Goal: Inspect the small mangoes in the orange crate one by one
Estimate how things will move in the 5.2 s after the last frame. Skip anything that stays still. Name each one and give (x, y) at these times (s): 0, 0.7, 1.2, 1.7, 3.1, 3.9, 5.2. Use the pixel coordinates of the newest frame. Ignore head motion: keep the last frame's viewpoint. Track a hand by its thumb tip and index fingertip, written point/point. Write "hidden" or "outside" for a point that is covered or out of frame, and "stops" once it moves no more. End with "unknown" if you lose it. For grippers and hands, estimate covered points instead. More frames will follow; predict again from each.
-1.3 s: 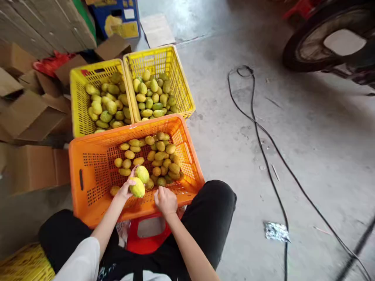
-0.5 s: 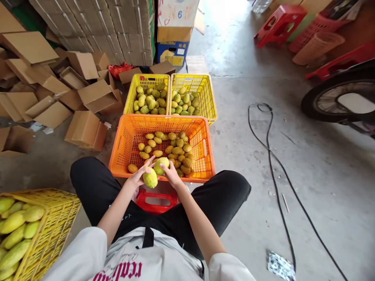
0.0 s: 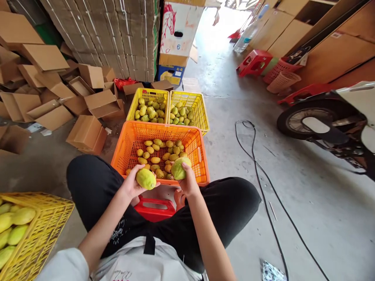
yellow-green mango: (146, 179) (147, 122) (147, 125) (144, 123) (149, 128) (148, 129) (150, 126)
larger green mango: (181, 168) (186, 128) (178, 134) (185, 127) (182, 130) (183, 134) (179, 130)
left hand: (145, 166)/(145, 166) (149, 106)/(151, 113) (142, 114)/(148, 116) (145, 108)/(148, 115) (146, 116)/(152, 117) (159, 123)/(151, 123) (148, 116)/(152, 117)
right hand: (180, 161)/(177, 161) (189, 120)/(185, 122) (178, 122)/(177, 128) (189, 115)/(184, 120) (188, 121)/(183, 123) (183, 118)/(181, 126) (185, 121)/(180, 124)

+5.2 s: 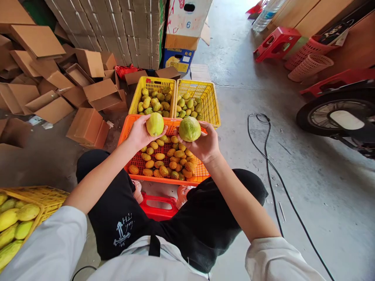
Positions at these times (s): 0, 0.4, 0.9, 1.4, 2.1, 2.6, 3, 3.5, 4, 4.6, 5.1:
larger green mango: (190, 129) (190, 131) (192, 127) (194, 130) (195, 129) (190, 127) (195, 130) (191, 128) (197, 131) (198, 127) (195, 132)
left hand: (153, 112)/(157, 112) (158, 111)/(158, 114) (151, 110)/(159, 112) (156, 108)/(160, 113) (153, 111)/(160, 112) (148, 110)/(159, 108) (149, 108)/(158, 109) (149, 108)/(159, 109) (149, 106)/(160, 114) (145, 109)/(157, 109) (146, 109)/(158, 114)
right hand: (197, 119)/(190, 122) (192, 118)/(190, 122) (199, 118)/(191, 118) (197, 115)/(190, 120) (200, 116)/(190, 119) (201, 117)/(188, 117) (198, 114)/(189, 121) (199, 118)/(188, 119) (204, 113)/(192, 119) (205, 113)/(193, 116) (200, 117)/(191, 120)

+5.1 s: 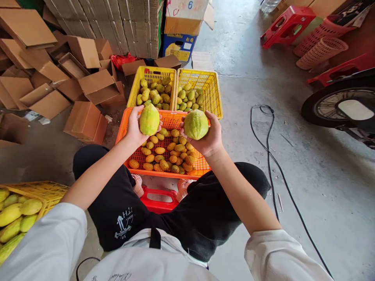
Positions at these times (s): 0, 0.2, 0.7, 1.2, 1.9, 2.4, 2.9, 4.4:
yellow-green mango: (149, 120) (153, 119) (155, 121) (155, 119) (154, 122) (158, 119) (155, 124) (156, 118)
larger green mango: (196, 124) (192, 121) (191, 126) (189, 120) (188, 124) (193, 124) (195, 123) (190, 122)
left hand: (143, 101)/(156, 106) (146, 101)/(156, 103) (157, 106)/(160, 108) (148, 102)/(160, 105) (154, 100)/(162, 108) (154, 99)/(162, 104) (155, 100)/(162, 108) (157, 106)/(158, 108)

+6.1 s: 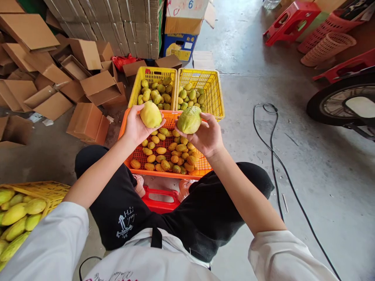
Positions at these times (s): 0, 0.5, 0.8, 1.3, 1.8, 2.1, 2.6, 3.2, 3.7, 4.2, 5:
yellow-green mango: (151, 115) (150, 113) (149, 116) (155, 117) (154, 120) (155, 121) (157, 118) (153, 123) (151, 123) (149, 123) (156, 121)
larger green mango: (190, 120) (193, 122) (191, 122) (192, 124) (187, 123) (190, 124) (188, 124) (190, 127) (190, 126) (190, 129) (193, 122)
left hand: (143, 99)/(150, 103) (146, 95)/(156, 102) (143, 97)/(154, 103) (149, 98)/(159, 104) (150, 103)/(160, 107) (151, 104)/(163, 107) (149, 105)/(158, 105) (155, 107)/(158, 113) (151, 107)/(152, 111) (146, 104)/(152, 112) (150, 106)/(156, 110)
right hand: (199, 107)/(189, 110) (200, 104)/(192, 112) (201, 109)/(191, 111) (195, 107)/(186, 115) (197, 111)/(187, 114) (193, 108)/(187, 113) (197, 111)/(187, 114) (189, 111)/(187, 117) (195, 114)/(191, 117) (189, 113)/(189, 119) (195, 107)/(192, 114)

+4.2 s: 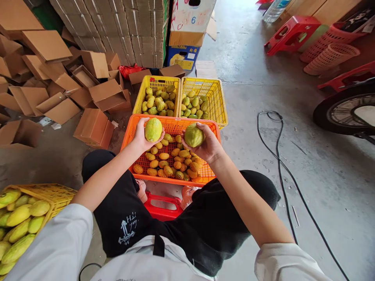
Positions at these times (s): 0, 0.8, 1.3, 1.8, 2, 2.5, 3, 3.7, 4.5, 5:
larger green mango: (194, 136) (197, 129) (198, 131) (195, 129) (199, 130) (193, 128) (191, 135) (196, 132) (193, 130) (193, 134)
left hand: (152, 112)/(157, 118) (155, 113)/(161, 117) (159, 112)/(162, 120) (151, 114)/(160, 119) (149, 112)/(157, 117) (149, 110)/(158, 117) (166, 119)/(165, 123) (164, 115)/(160, 117) (159, 116)/(162, 117) (166, 122)/(164, 123)
right hand: (193, 120)/(193, 126) (199, 115)/(196, 121) (198, 117)/(197, 122) (198, 117)/(196, 121) (201, 117)/(200, 122) (199, 117)/(194, 121) (190, 122)/(189, 127) (198, 117)/(195, 122) (198, 116)/(193, 122) (196, 120)/(194, 125)

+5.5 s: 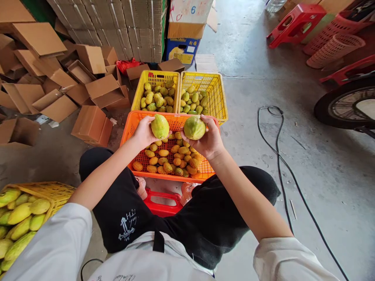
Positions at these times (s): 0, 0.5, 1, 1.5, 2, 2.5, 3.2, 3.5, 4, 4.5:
yellow-green mango: (160, 126) (153, 126) (160, 124) (154, 125) (155, 123) (156, 125) (160, 127) (159, 127) (167, 130) (161, 130)
larger green mango: (195, 127) (192, 129) (189, 124) (193, 128) (196, 126) (190, 134) (192, 131) (193, 133) (191, 128) (193, 132)
left hand: (157, 113)/(162, 115) (158, 109)/(157, 115) (158, 113)/(162, 115) (160, 109)/(158, 115) (151, 108)/(156, 112) (163, 112)/(158, 116) (165, 113)/(166, 118) (166, 118)/(164, 119) (173, 126)/(169, 124) (172, 120)/(167, 124)
right hand: (197, 113)/(196, 119) (195, 116)/(195, 121) (196, 114)/(191, 118) (193, 115)/(193, 119) (199, 111)/(197, 116) (184, 121)/(188, 123) (191, 115)/(192, 122) (192, 117)/(192, 124) (195, 115)/(192, 119) (190, 117)/(189, 123)

